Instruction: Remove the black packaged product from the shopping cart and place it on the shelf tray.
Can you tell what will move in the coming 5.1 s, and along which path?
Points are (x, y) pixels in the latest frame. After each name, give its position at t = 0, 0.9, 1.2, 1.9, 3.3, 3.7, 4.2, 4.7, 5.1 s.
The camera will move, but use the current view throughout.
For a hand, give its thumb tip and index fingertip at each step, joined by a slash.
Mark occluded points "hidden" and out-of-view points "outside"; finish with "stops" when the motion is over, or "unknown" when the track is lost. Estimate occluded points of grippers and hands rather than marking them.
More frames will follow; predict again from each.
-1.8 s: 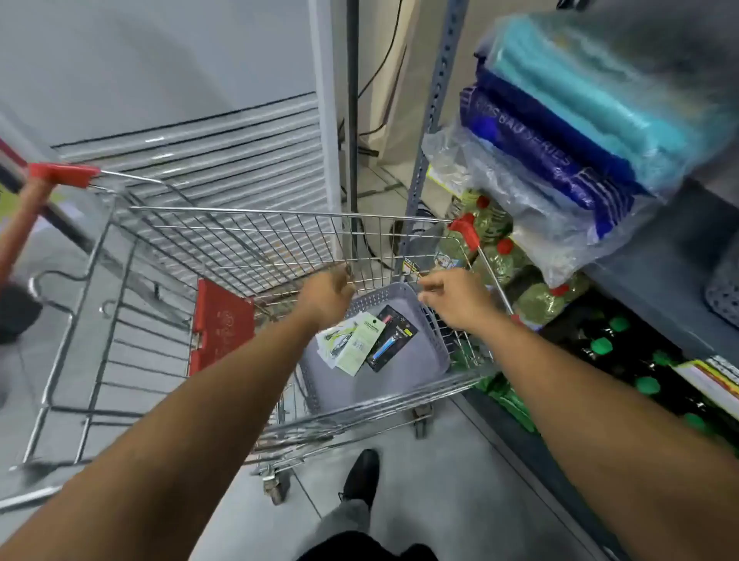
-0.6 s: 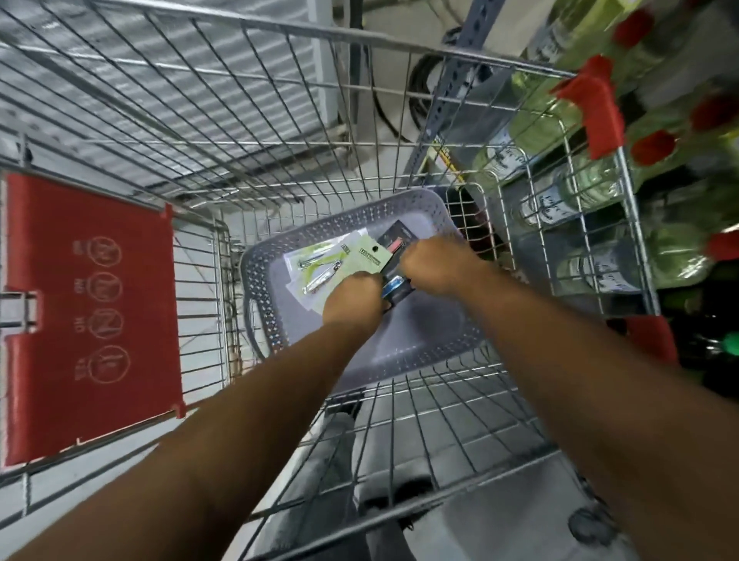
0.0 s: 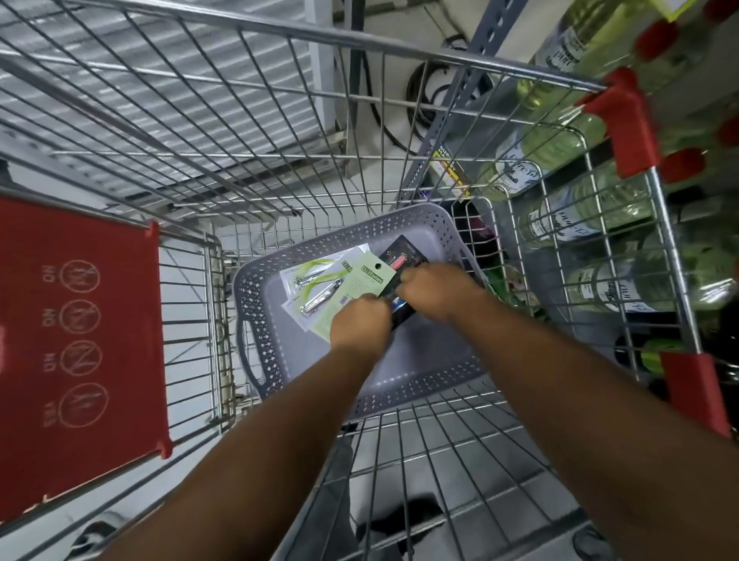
black pack with blue nail clipper: (400, 304) (406, 304) (423, 307) hidden hidden hidden outside outside outside
left hand: (382, 318)/(379, 313) (393, 318)/(380, 306) (404, 314)/(390, 306) unknown
right hand: (420, 293)/(409, 287) (430, 290)/(417, 278) (455, 290)/(438, 283) outside unknown

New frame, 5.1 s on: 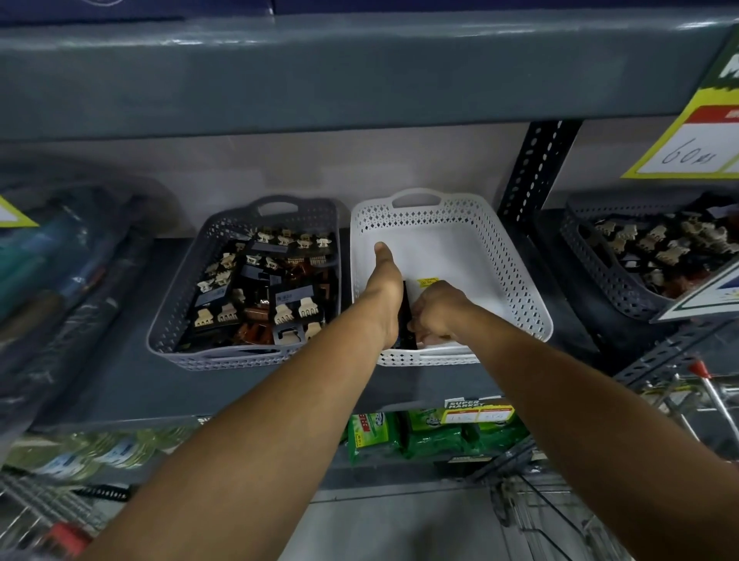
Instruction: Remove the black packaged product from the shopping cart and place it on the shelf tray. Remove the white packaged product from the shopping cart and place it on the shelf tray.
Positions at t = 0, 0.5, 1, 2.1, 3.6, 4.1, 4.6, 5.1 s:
black pack with blue nail clipper: (405, 322) (406, 326) (387, 299) stops
left hand: (385, 242)/(398, 288) (386, 242)/(393, 288) (35, 490)/(97, 442) outside outside outside outside outside
right hand: (405, 329)/(414, 323) (406, 331)/(413, 328) (47, 521)/(7, 516) outside outside outside outside outside

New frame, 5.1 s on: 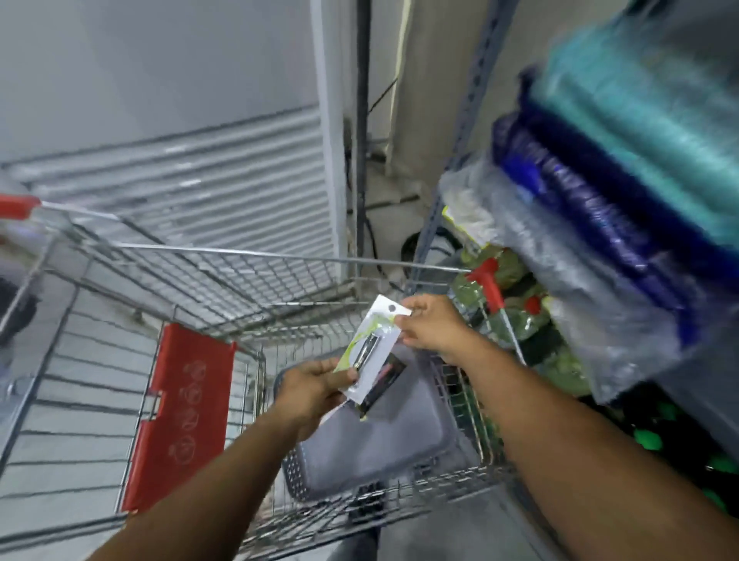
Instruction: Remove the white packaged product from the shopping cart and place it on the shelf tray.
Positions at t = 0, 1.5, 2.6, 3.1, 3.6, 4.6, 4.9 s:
white and green nail clipper pack: (371, 348) hidden outside outside hidden hidden hidden
left hand: (358, 380)/(358, 373) outside outside outside (601, 551)/(565, 515) (307, 391)/(306, 399) (304, 408)/(310, 408)
right hand: (392, 321)/(394, 309) outside outside outside outside (369, 365)/(372, 367) (364, 373)/(366, 375)

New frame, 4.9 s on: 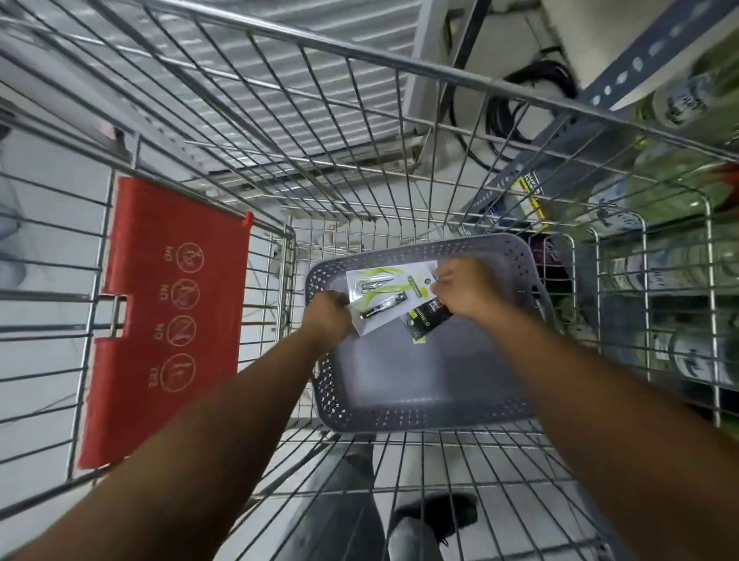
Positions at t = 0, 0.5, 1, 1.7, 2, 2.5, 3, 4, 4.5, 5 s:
white and green nail clipper pack: (390, 301) (392, 301) (410, 288) outside hidden hidden hidden hidden hidden hidden
left hand: (345, 315)/(352, 314) (347, 309)/(351, 304) (353, 312)/(355, 312) (556, 487)/(586, 452) unknown
right hand: (437, 288)/(438, 289) (443, 286)/(438, 278) (468, 263)/(460, 245) outside unknown

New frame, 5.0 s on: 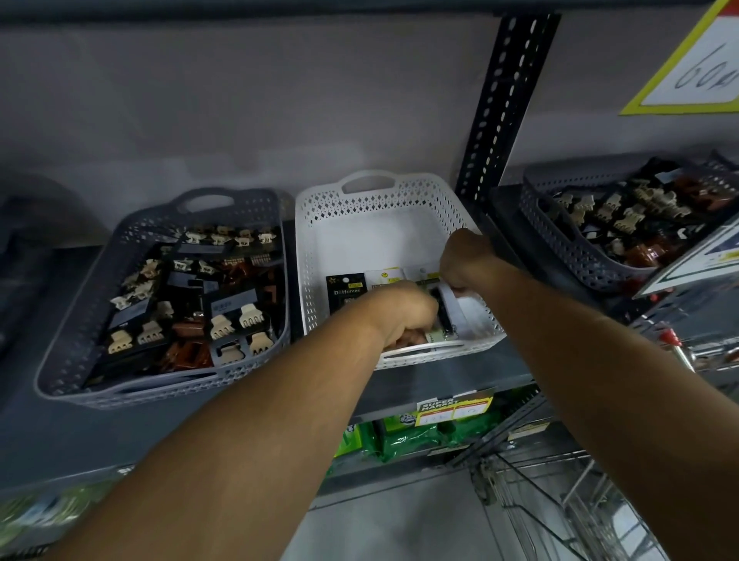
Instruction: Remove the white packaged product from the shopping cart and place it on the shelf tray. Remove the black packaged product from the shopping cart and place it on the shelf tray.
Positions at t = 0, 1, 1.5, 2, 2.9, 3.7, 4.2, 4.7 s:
white and green nail clipper pack: (446, 308) (456, 312) (429, 310) stops
left hand: (419, 324)/(424, 333) (443, 325)/(445, 325) (377, 313)/(378, 324) outside outside outside outside unknown
right hand: (448, 279)/(446, 275) (458, 279)/(453, 276) (468, 208)/(468, 225) (77, 369)/(102, 345) outside outside outside outside

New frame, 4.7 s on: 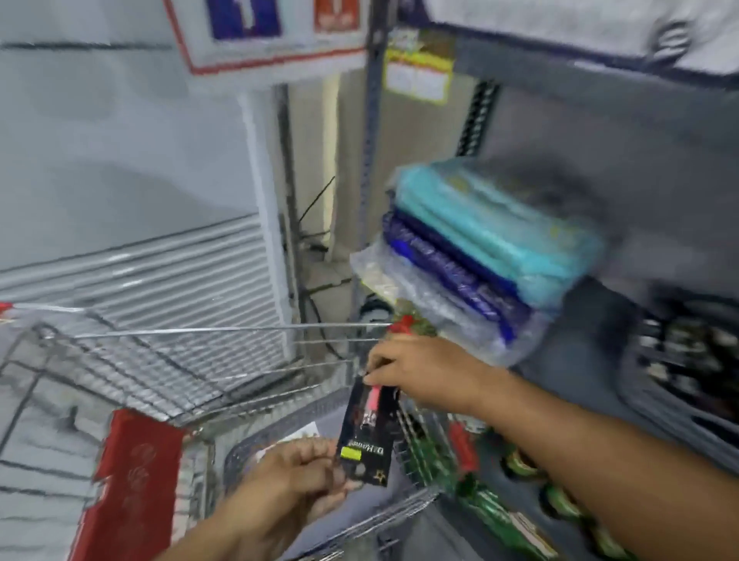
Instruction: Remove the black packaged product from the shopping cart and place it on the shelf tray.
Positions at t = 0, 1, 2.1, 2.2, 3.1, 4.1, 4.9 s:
black pack with pink nail clipper: (369, 426) outside outside outside outside outside hidden
left hand: (356, 491)/(359, 467) outside unknown
right hand: (383, 384)/(363, 376) outside outside outside outside outside outside

